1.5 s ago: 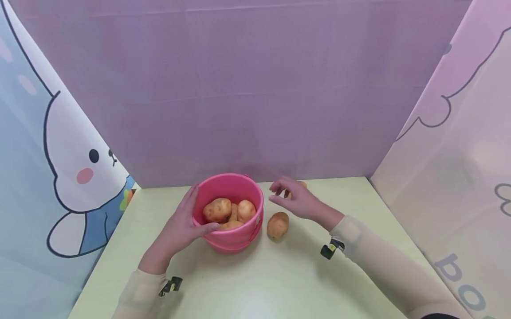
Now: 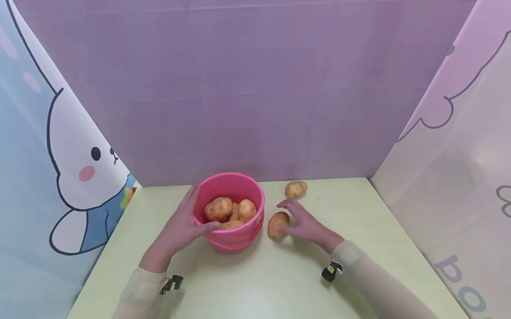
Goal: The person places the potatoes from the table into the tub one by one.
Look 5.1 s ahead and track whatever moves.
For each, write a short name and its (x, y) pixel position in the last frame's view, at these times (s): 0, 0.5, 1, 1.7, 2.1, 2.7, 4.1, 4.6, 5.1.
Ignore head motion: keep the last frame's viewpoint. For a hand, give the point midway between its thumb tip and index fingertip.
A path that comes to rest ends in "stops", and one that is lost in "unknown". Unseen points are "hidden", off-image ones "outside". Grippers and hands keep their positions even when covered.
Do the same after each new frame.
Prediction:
large potato: (278, 225) (278, 225) (278, 225) (278, 226) (279, 225) (280, 219) (284, 202) (285, 195) (285, 190)
right hand: (275, 219) (270, 222) (268, 227) (268, 230) (269, 228) (271, 221) (275, 205) (275, 197) (275, 193)

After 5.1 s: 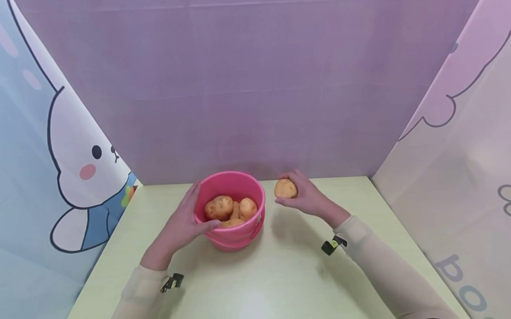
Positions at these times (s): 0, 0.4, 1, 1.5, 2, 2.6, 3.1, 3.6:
large potato: (286, 189) (284, 186) (279, 183) (272, 182) (267, 182) (255, 182) (246, 185) (236, 187)
right hand: (275, 192) (274, 188) (268, 185) (262, 185) (256, 185) (244, 186) (234, 190) (226, 192)

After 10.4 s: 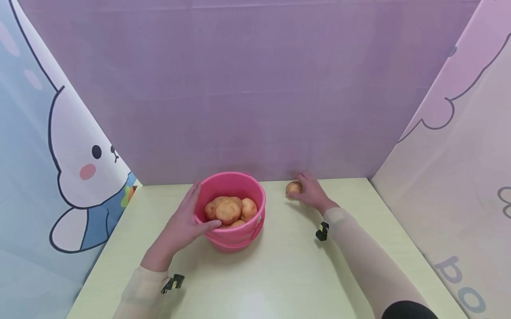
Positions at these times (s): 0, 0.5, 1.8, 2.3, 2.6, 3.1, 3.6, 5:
small potato: (294, 189) (293, 189) (293, 189) (294, 188) (295, 187) (295, 185) (295, 182) (286, 176)
right hand: (288, 187) (288, 189) (286, 190) (287, 189) (288, 188) (288, 187) (287, 184) (275, 178)

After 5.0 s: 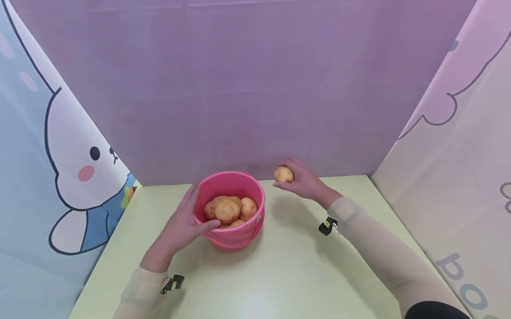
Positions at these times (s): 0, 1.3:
small potato: (284, 175) (260, 172)
right hand: (274, 177) (250, 177)

